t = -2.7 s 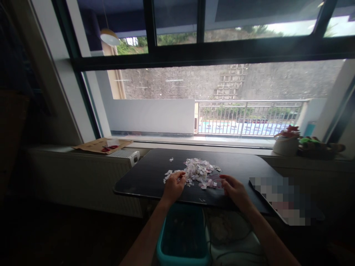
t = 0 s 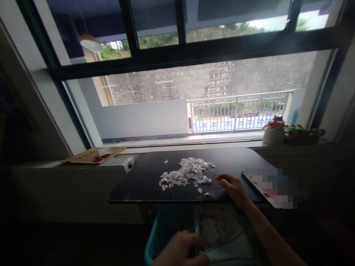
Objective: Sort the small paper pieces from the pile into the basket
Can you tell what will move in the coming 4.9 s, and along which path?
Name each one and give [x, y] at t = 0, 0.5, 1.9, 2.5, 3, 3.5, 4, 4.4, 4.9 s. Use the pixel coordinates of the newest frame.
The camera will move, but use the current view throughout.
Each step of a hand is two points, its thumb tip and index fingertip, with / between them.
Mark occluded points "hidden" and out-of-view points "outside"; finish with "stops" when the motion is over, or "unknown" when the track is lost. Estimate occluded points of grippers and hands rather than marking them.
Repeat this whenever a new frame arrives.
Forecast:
clear plastic protractor: [214, 186] [210, 185] [219, 191] [217, 188] [216, 193] [217, 194] [207, 195] [206, 196] [211, 183]
small white paper piece: [200, 190] [200, 190] [209, 197] [209, 198] hidden hidden hidden hidden hidden
left hand: [206, 261]/[206, 255] [208, 262]/[209, 258] [205, 257]/[207, 255] [206, 259]/[207, 255] [206, 258]/[207, 255] [206, 259]/[207, 255] outside/[212, 256] outside/[213, 256] [206, 262]/[209, 250]
right hand: [221, 181]/[217, 181] [217, 183]/[212, 181] [226, 188]/[222, 186] [223, 186]/[220, 184] [223, 192]/[220, 189] [224, 193]/[221, 191] [214, 194]/[211, 191] [213, 197]/[210, 194] [218, 183]/[216, 181]

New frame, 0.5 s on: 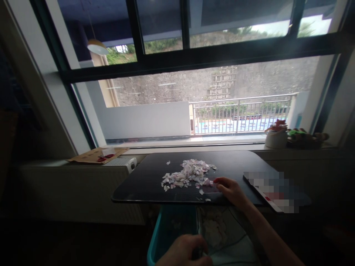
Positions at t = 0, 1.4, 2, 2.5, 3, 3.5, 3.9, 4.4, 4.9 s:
clear plastic protractor: [211, 187] [221, 193] [219, 190] [217, 195] [219, 196] [209, 197] [208, 198] [213, 185] [215, 185]
small white paper piece: [201, 192] [211, 199] [211, 200] hidden hidden hidden hidden hidden hidden
left hand: [210, 263]/[210, 260] [207, 258]/[209, 256] [208, 260]/[208, 256] [207, 259]/[208, 256] [207, 260]/[208, 257] outside/[214, 257] outside/[214, 258] [207, 263]/[210, 251] [206, 231]/[208, 234]
right hand: [218, 185]/[214, 183] [227, 190]/[223, 188] [225, 188]/[221, 186] [224, 194]/[222, 191] [225, 196]/[223, 193] [216, 196]/[212, 193] [214, 199]/[212, 196] [220, 185]/[217, 183] [221, 184]/[218, 182]

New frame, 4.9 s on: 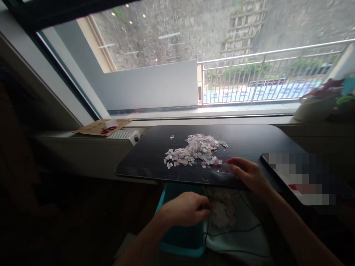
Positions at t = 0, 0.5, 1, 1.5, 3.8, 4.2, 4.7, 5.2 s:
white plastic basket: [235, 222] [234, 216] [244, 244] [235, 226] [231, 225] [233, 227] [234, 224] [234, 224]
left hand: [209, 214]/[211, 214] [210, 210]/[214, 212] [212, 220]/[214, 228] outside/[214, 256] [204, 246]/[202, 242] [207, 259]/[211, 252] [204, 242]/[210, 220] [169, 146]/[170, 145]

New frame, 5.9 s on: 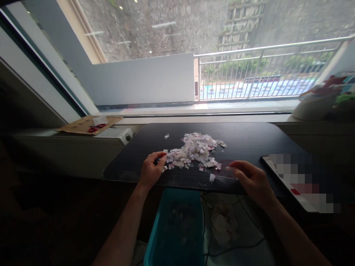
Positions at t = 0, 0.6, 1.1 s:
clear plastic protractor: [225, 171] [234, 173] [231, 179]
small white paper square: [212, 177] [221, 176] [216, 183]
right hand: [233, 169]/[230, 167] [244, 173]/[242, 170] [242, 181]/[239, 176]

